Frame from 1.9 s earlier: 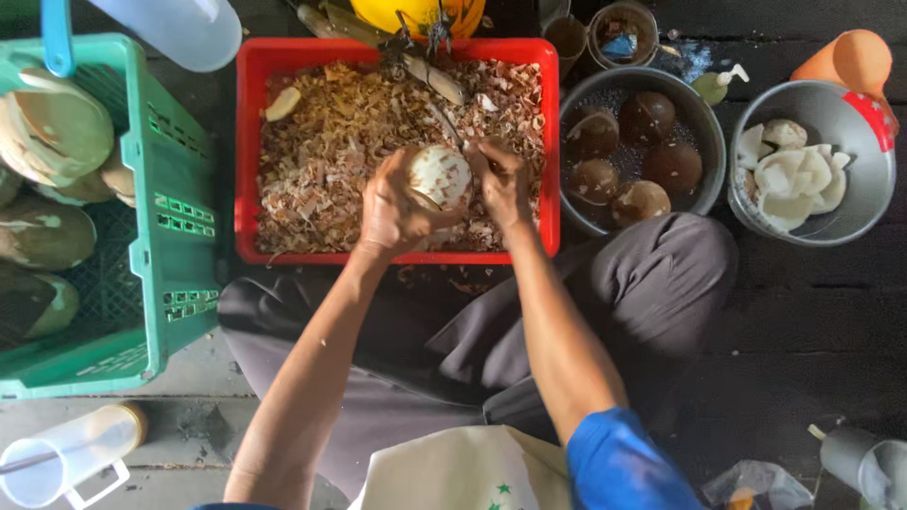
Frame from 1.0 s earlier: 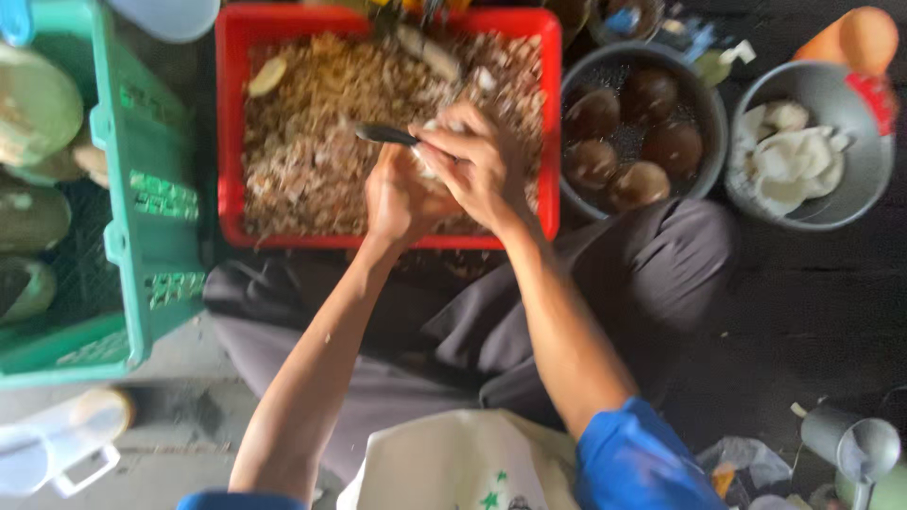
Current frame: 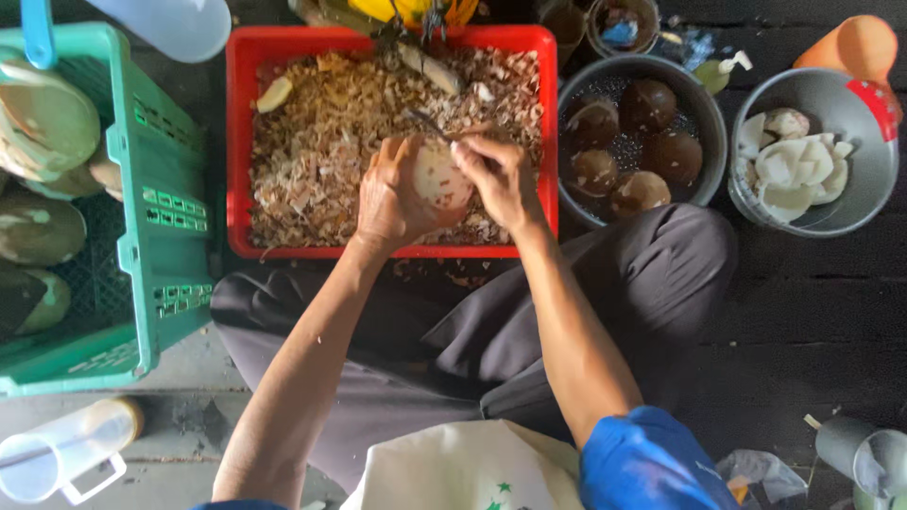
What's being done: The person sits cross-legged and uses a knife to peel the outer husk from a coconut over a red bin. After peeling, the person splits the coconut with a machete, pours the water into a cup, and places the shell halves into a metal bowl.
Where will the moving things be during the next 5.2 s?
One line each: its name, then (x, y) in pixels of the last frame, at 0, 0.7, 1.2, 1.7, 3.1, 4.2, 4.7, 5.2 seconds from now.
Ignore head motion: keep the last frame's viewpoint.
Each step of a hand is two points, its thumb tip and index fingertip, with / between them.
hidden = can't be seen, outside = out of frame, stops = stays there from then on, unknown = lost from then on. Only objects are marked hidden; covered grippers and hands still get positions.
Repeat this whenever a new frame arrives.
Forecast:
small dark peeling knife: (432, 127) (461, 134) (454, 134) (447, 135) (405, 153) (413, 145) (444, 139) (465, 132)
left hand: (458, 200)/(421, 133) (439, 226)/(404, 126) (448, 206)/(413, 145) (453, 207)/(413, 156) (455, 209)/(411, 167) (463, 196)/(415, 146) (458, 192)/(394, 140) (426, 231)/(414, 132)
right hand: (452, 153)/(446, 152) (475, 152)/(466, 147) (440, 164)/(430, 165) (459, 160)/(455, 151) (444, 159)/(441, 155) (444, 160)/(443, 146) (459, 161)/(452, 150) (477, 155)/(467, 153)

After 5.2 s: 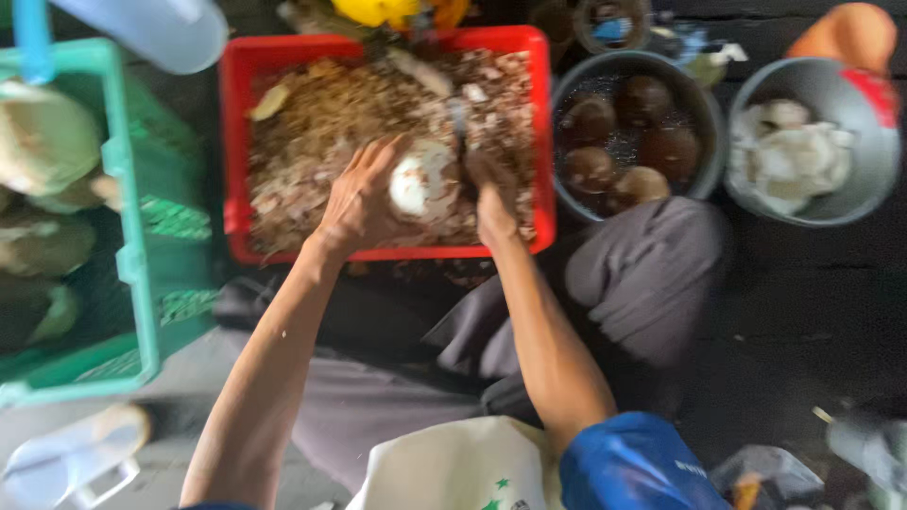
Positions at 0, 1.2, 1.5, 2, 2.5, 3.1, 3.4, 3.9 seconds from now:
small dark peeling knife: (459, 133) (443, 137) (443, 131) (395, 147) (431, 124) (421, 134) (453, 132) (471, 127)
left hand: (423, 232)/(407, 134) (453, 199)/(382, 143) (454, 203)/(382, 146) (461, 201)/(409, 162) (463, 201)/(401, 158) (462, 195)/(398, 140) (460, 198)/(391, 138) (459, 223)/(403, 128)
right hand: (472, 155)/(462, 153) (453, 162)/(453, 150) (448, 148)/(443, 138) (434, 167)/(429, 154) (446, 154)/(442, 146) (443, 158)/(435, 161) (468, 160)/(459, 150) (482, 147)/(469, 159)

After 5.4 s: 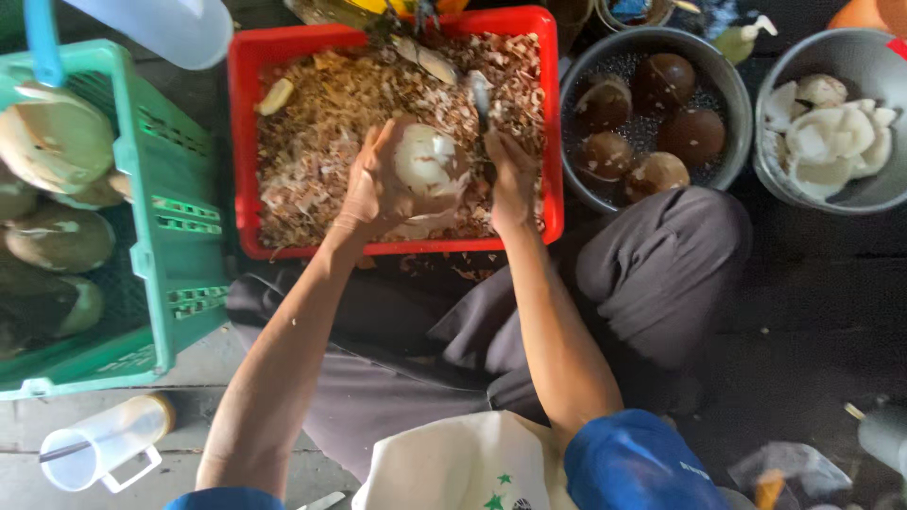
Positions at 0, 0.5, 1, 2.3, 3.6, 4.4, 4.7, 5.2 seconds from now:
white peeled coconut: (427, 160) (425, 156) (427, 158) (427, 159) (425, 177) (421, 180) stops
small dark peeling knife: (482, 108) hidden hidden (417, 147) hidden (462, 118) (467, 137) (462, 138)
left hand: (453, 203)/(418, 120) (453, 181)/(413, 124) (447, 184)/(403, 135) (459, 177)/(407, 128) (453, 216)/(401, 126) (453, 203)/(386, 123) (465, 188)/(372, 108) (455, 220)/(406, 135)
right hand: (488, 135)/(473, 148) (448, 142)/(445, 152) (458, 143)/(450, 148) (444, 163)/(444, 148) (438, 159)/(439, 173) (482, 138)/(482, 130) (506, 141)/(510, 166) (471, 73)/(474, 60)

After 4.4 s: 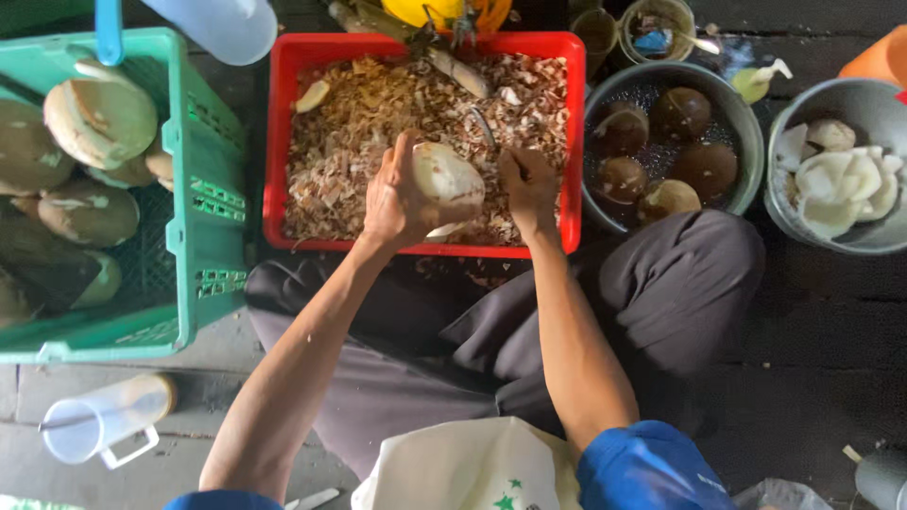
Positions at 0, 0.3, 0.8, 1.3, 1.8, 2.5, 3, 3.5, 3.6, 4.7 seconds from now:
white peeled coconut: (446, 184) (444, 186) (442, 180) (437, 184) (438, 185) (437, 185) (377, 178) (377, 178) (377, 178) (448, 174)
small dark peeling knife: (486, 132) (488, 151) stops
machete with black strap: (431, 55) (431, 55) (431, 55) (455, 57) (485, 171) (470, 203) (476, 206) (487, 242) (492, 246) (468, 184)
left hand: (471, 212)/(412, 131) (483, 198)/(400, 115) (470, 228)/(431, 143) (471, 252)/(416, 145) (477, 235)/(415, 141) (470, 229)/(415, 154) (417, 159)/(391, 79) (561, 144)/(551, 51) (563, 144)/(554, 46) (456, 174)/(430, 158)
right hand: (502, 152)/(502, 146) (524, 158)/(525, 182) (497, 91)/(501, 79) (485, 91)/(490, 83) (529, 232)/(534, 218) (510, 260)/(517, 219) (510, 264)/(520, 231) (500, 270)/(512, 237) (501, 270)/(512, 238) (494, 245)/(509, 215)

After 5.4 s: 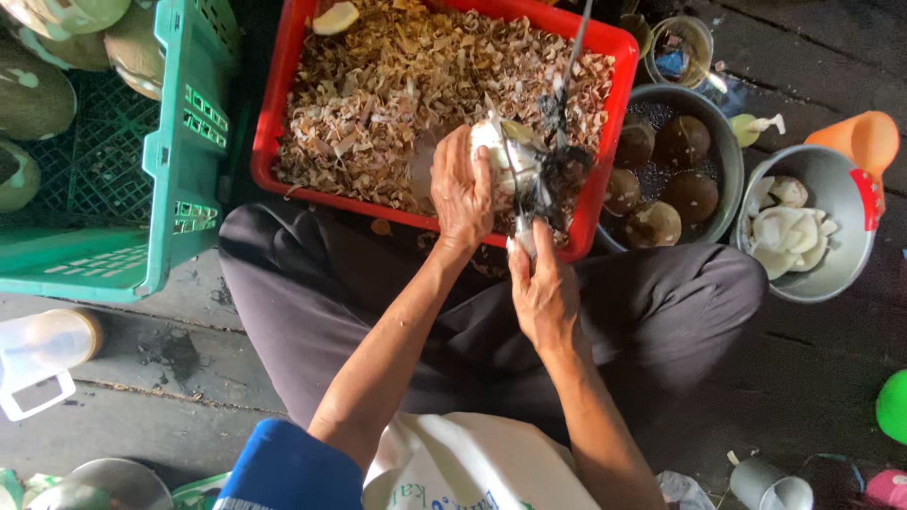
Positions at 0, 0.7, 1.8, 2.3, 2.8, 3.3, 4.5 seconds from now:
white peeled coconut: (503, 160) (514, 165) (473, 151) (511, 149) (695, 106) (670, 117) (632, 170)
machete with black strap: (513, 181) (520, 181) (591, 116) (530, 109) stops
white coconut half: hidden hidden hidden (539, 153) (699, 176) (673, 233) hidden
left hand: (479, 148)/(463, 127) (488, 149)/(476, 128) (463, 147)/(435, 113) (509, 162)/(483, 96) (658, 97)/(658, 66) (627, 102)/(615, 88) (600, 160)/(583, 150)
right hand: (513, 251)/(533, 225) (513, 240)/(526, 233) (616, 196)/(606, 195) (519, 181)/(549, 108) (708, 196)/(738, 132) (685, 235)/(691, 221) (597, 188)/(598, 190)

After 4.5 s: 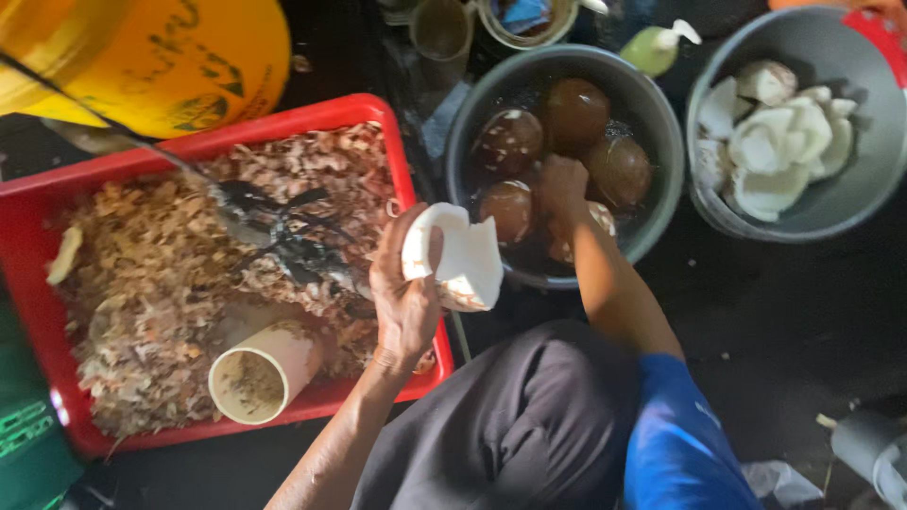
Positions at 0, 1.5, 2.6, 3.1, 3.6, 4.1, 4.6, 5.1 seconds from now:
white peeled coconut: (453, 256) (512, 218) (500, 188) (552, 242) (638, 244) (819, 136) stops
white coconut half: hidden (685, 193) (769, 172) stops
brown coconut with white patches: (587, 229) (587, 229) (587, 229) (587, 229) (587, 229) (587, 229) (556, 233) (611, 219)
left hand: (438, 230)/(431, 210) (499, 195)/(508, 173) (495, 206)/(490, 160) (532, 235)/(538, 195) (547, 279)/(530, 208) (428, 388)/(411, 349) (412, 420)/(401, 390) (396, 415)/(386, 390)
right hand: (539, 164)/(544, 164) (666, 188)/(667, 169) (592, 234)/(593, 202) (579, 228)/(548, 203) (642, 238)/(626, 218) (649, 182)/(643, 179) (548, 257)/(546, 202) (681, 195)/(634, 173)

